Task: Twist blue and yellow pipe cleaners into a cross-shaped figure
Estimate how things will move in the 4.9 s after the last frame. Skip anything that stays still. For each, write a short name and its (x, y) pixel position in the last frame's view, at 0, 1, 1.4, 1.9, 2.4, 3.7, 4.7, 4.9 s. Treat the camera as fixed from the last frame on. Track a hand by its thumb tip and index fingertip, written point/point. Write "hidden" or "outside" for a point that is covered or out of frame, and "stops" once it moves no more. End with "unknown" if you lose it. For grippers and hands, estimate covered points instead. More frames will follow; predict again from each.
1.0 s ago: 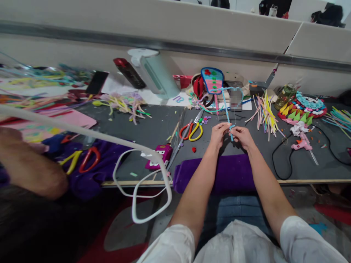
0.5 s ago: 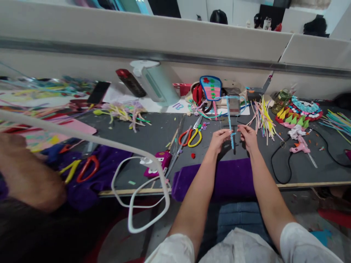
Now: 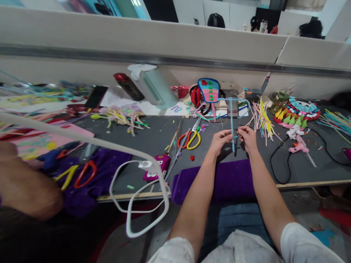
blue pipe cleaner cross figure: (232, 124) (235, 129) (233, 134) (231, 135) (221, 131) (215, 122) (216, 126) (215, 127)
left hand: (233, 136)/(233, 131) (234, 139)/(234, 133) (229, 139)/(232, 136) (225, 138)/(228, 137) (214, 130)/(217, 136) (204, 125)/(205, 125) (202, 125)/(202, 129) (199, 124)/(200, 129)
right hand: (239, 130)/(239, 129) (245, 126)/(243, 125) (258, 123)/(255, 121) (261, 123)/(259, 124) (257, 123)/(255, 123) (238, 132)/(240, 134) (240, 130)/(243, 132) (240, 129)/(241, 132)

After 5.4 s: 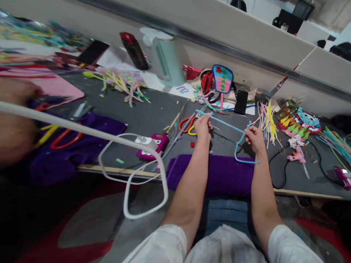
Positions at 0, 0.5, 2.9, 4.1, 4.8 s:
blue pipe cleaner cross figure: (223, 123) (224, 122) (248, 138) (247, 134) (245, 132)
scissors with red and yellow handles: (191, 122) (191, 122) (199, 123) (273, 165) (253, 173)
left hand: (209, 114)/(208, 118) (210, 112)/(211, 118) (200, 128)/(197, 130) (235, 145)/(234, 135) (233, 143)/(233, 143)
right hand: (246, 130)/(248, 133) (246, 130)/(248, 132) (253, 154)/(251, 151) (272, 173)/(267, 161) (254, 167)/(245, 175)

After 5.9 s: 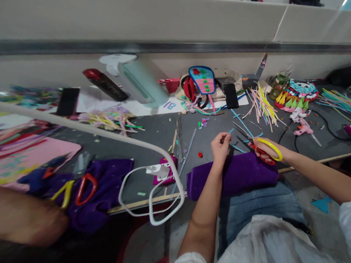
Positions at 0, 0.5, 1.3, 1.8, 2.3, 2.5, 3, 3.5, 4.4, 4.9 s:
blue pipe cleaner cross figure: (242, 123) (242, 123) (242, 123) (242, 123) (241, 119) (242, 117) (251, 96) (223, 102) (210, 119) (213, 118)
scissors with red and yellow handles: (258, 145) (226, 144) (228, 141) stops
short blue pipe cleaner piece: (235, 147) (212, 146) (233, 140) (256, 98) hidden hidden hidden hidden hidden hidden
left hand: (230, 135)/(231, 137) (200, 131)/(202, 133) (235, 142)/(233, 142) (223, 133)/(222, 134) (226, 133)/(225, 133) (228, 134)/(227, 133) (253, 126)/(253, 122) (233, 118)/(232, 113) (220, 115)/(220, 114) (221, 115)/(222, 113)
right hand: (253, 141)/(250, 147) (228, 146)/(229, 137) (237, 119)/(237, 126) (268, 111)/(264, 113) (246, 126)/(246, 125) (250, 124)/(248, 125) (254, 112)/(253, 114) (261, 109)/(259, 111) (233, 125)/(232, 123) (230, 127)/(229, 126)

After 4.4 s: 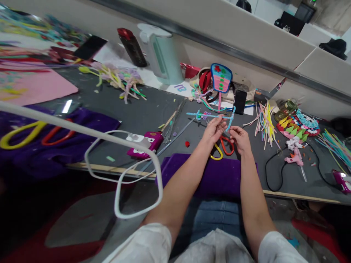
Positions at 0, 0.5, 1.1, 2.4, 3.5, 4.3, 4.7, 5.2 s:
blue pipe cleaner cross figure: (211, 116) (214, 117) (215, 117) (213, 116) (213, 115) (204, 111) (239, 141) (214, 151)
left hand: (222, 117)/(223, 116) (223, 117)/(225, 116) (223, 116)/(225, 116) (223, 116)/(224, 115) (222, 115)/(223, 115) (223, 115)/(224, 112) (233, 131)/(236, 121) (232, 127)/(231, 126)
right hand: (230, 130)/(230, 129) (226, 131)/(227, 130) (225, 130)/(226, 131) (225, 130)/(226, 131) (224, 130)/(225, 131) (231, 127)/(232, 130) (248, 127)/(247, 129) (235, 129)/(234, 131)

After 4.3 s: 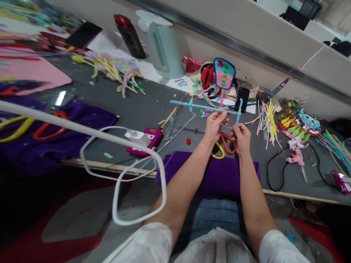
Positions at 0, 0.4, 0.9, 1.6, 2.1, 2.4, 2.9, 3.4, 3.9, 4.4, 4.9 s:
blue pipe cleaner cross figure: (207, 108) (242, 140) (216, 150) (204, 145) (199, 145) (191, 140) (192, 140) (191, 139) (192, 139) (196, 143) (201, 146)
scissors with red and yellow handles: (220, 142) (220, 142) (220, 142) (220, 142) (218, 144) (225, 134) (226, 127) (225, 126) (224, 126) (225, 127) (226, 129)
left hand: (227, 113)/(228, 110) (237, 130)/(240, 120) (235, 125)/(234, 124) (226, 119)/(224, 120) (221, 116)/(217, 117) (217, 114)/(215, 115) (220, 115)/(217, 115) (220, 116)/(215, 114) (220, 116)/(214, 115) unknown
right hand: (235, 126)/(235, 129) (252, 126)/(250, 128) (238, 128)/(237, 130) (230, 134)/(230, 134) (217, 146)/(220, 140) (223, 136)/(225, 134) (223, 133)/(223, 126) (221, 134)/(222, 126) (221, 135)/(222, 126) (222, 135)/(221, 127) (224, 135)/(222, 135)

